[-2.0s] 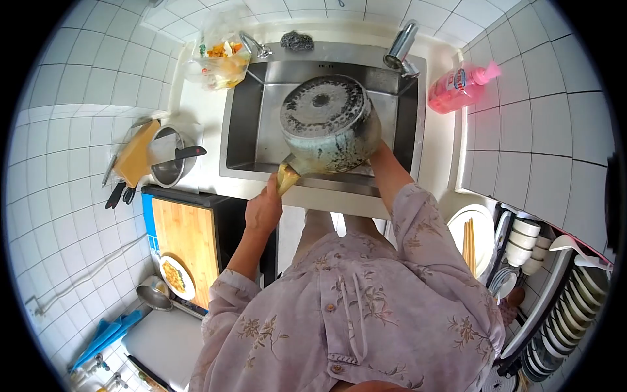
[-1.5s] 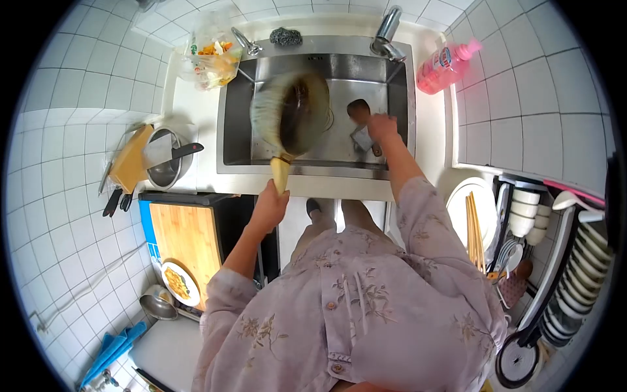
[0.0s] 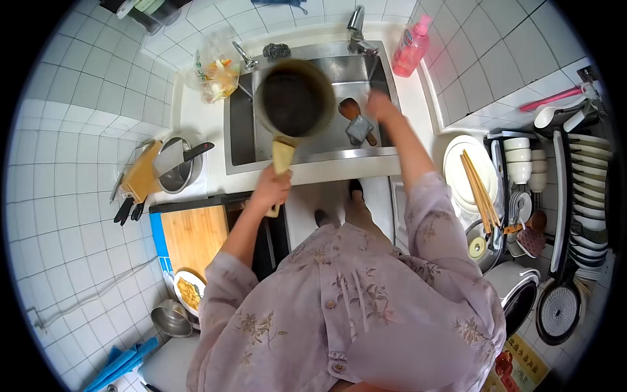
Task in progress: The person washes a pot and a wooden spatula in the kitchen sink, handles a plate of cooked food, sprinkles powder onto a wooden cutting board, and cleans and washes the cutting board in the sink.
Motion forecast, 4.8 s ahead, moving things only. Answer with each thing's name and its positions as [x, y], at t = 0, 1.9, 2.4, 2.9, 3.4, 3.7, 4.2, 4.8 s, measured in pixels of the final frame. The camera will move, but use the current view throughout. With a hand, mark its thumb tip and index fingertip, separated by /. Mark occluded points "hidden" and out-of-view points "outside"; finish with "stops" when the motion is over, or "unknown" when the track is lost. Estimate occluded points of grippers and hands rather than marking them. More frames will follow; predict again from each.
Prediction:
saucepan with cream handle: [293, 99] [305, 126] [378, 175] [469, 301] [501, 373] [486, 390] [475, 382] [473, 380]
left hand: [291, 173]/[291, 172] [312, 191]/[310, 192] [361, 257]/[358, 258] [413, 361]/[423, 345] [430, 374]/[441, 365] [432, 364]/[440, 354] [430, 363]/[436, 353] [428, 362]/[433, 352]
right hand: [360, 102]/[360, 101] [376, 146]/[381, 139] [350, 232]/[343, 219] [419, 345]/[424, 321] outside/[465, 389] outside [461, 388]/[460, 383] [459, 387]/[458, 382]

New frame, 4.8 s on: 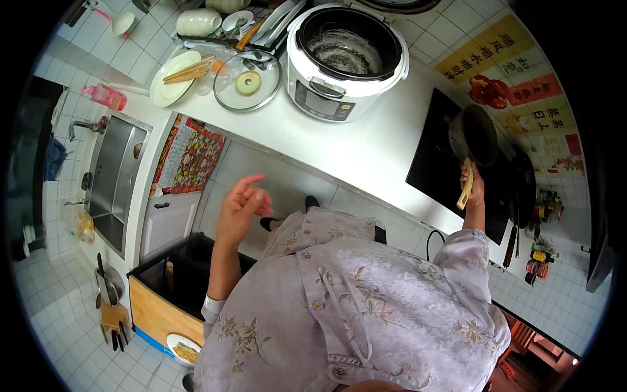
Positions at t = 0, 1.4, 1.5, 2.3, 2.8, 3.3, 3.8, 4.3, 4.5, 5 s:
wooden spatula: [137, 151] [137, 151] [137, 151] [137, 151] [121, 165] [111, 169] [110, 171] [107, 159] [109, 157] [111, 151]
gray dishcloth: [142, 155] [142, 155] [142, 155] [142, 161] [122, 170] [115, 171] [109, 130] stops
left hand: [261, 192]/[263, 177] [111, 210]/[113, 202] [111, 206]/[113, 199] [129, 177]/[130, 177] [120, 170]/[125, 171] [111, 174]/[114, 175] [103, 175]/[106, 172] [99, 164]/[102, 161] [101, 161]/[104, 158] [102, 155]/[106, 152]
right hand: [472, 161]/[465, 160] [123, 167]/[123, 162] [128, 160]/[127, 153] [140, 162]/[145, 156] [120, 168]/[126, 170] [114, 162]/[117, 164] [107, 122]/[111, 123] [105, 124]/[106, 124] stops

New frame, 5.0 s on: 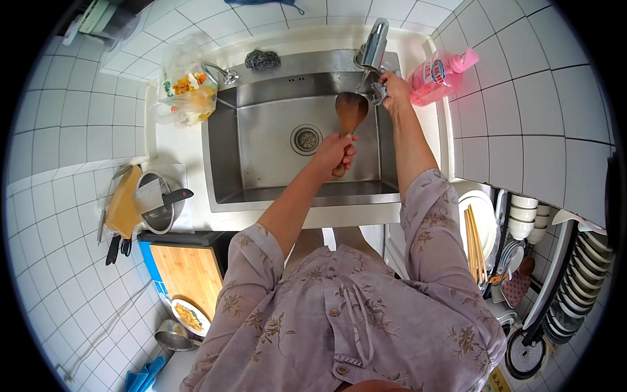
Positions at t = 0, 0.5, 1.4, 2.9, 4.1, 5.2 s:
gray dishcloth: [379, 91] [352, 101] [334, 122] [343, 94] [368, 134] [352, 142]
left hand: [351, 135]/[357, 141] [352, 139]/[355, 142] [342, 141]/[344, 142] [332, 149]/[326, 142] [336, 124]/[347, 136] [344, 104]/[344, 109]
right hand: [381, 74]/[383, 75] [351, 105]/[347, 89] [338, 119]/[332, 106] [343, 105]/[337, 92] [370, 111]/[373, 110] [363, 97]/[374, 86]

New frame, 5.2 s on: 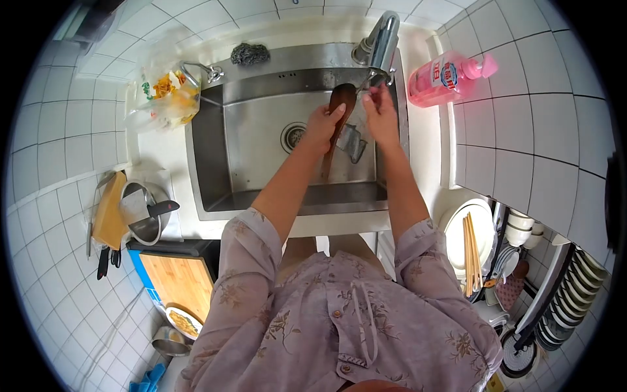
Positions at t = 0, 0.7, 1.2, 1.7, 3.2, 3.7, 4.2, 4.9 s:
wooden spatula: [338, 120] [319, 126] [323, 148] [330, 168] [337, 177] [326, 165] [296, 110] [151, 218]
left hand: [342, 106]/[341, 110] [303, 127]/[301, 124] [261, 190]/[256, 182] [255, 205]/[255, 196] [260, 204]/[260, 195] [278, 207]/[278, 199] [267, 207]/[264, 199] [228, 265]/[226, 256]
right hand: [362, 98]/[375, 86] [324, 147]/[324, 153] [332, 161]/[334, 152] [329, 171]/[334, 161] [345, 183]/[355, 178] [334, 165]/[338, 162] [311, 139]/[308, 128] [156, 235]/[150, 228]

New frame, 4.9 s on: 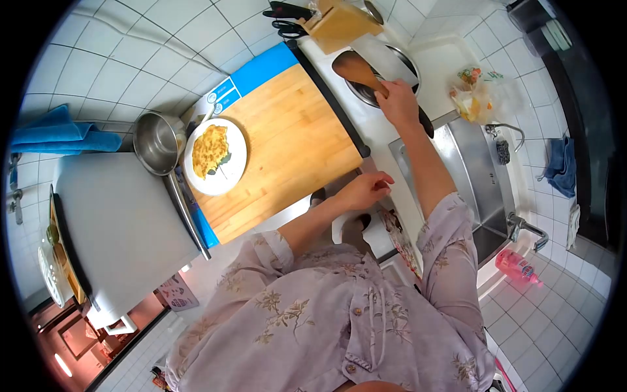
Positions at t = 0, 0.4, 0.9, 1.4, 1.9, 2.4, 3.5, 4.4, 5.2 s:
white plate with omelette: [215, 156] [215, 156] [215, 156] [215, 156] [206, 166] [202, 172] [55, 262] [55, 247] [171, 291]
clear plastic fruit box: [52, 243] [52, 243] [52, 243] [52, 243] [52, 243] [52, 243] [52, 243] [52, 244] [37, 216]
left hand: [387, 191]/[391, 184] [395, 162]/[395, 150] [458, 233]/[478, 216] [423, 221]/[436, 195] [215, 204]/[205, 195] [199, 196]/[196, 188] [75, 331]/[67, 322] [60, 280]/[37, 269] [79, 318]/[60, 327]
right hand: [378, 94]/[382, 84] [390, 98]/[397, 92] [478, 203]/[471, 206] [449, 185]/[448, 176] [244, 161]/[249, 153] [240, 164]/[242, 155] [37, 255]/[41, 252] [41, 231]/[46, 220] [219, 265]/[212, 243]

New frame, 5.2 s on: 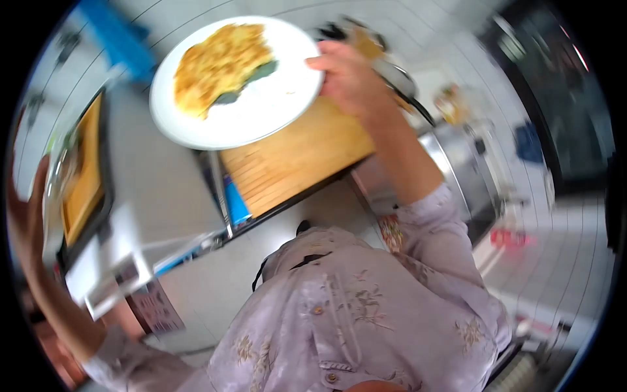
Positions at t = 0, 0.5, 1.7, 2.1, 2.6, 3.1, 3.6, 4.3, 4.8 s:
white plate with omelette: [237, 82] [443, 288] outside outside outside outside hidden hidden hidden
wooden cutting board: [292, 153] [292, 153] [292, 153] [292, 153] [292, 153] [292, 153] [286, 73] [276, 75] [267, 74]
right hand: [308, 58]/[296, 55] [432, 249]/[436, 236] [262, 389]/[264, 391] outside outside [356, 379]/[351, 377] [430, 156]/[425, 158] [324, 105]/[325, 112] [325, 102]/[327, 105]

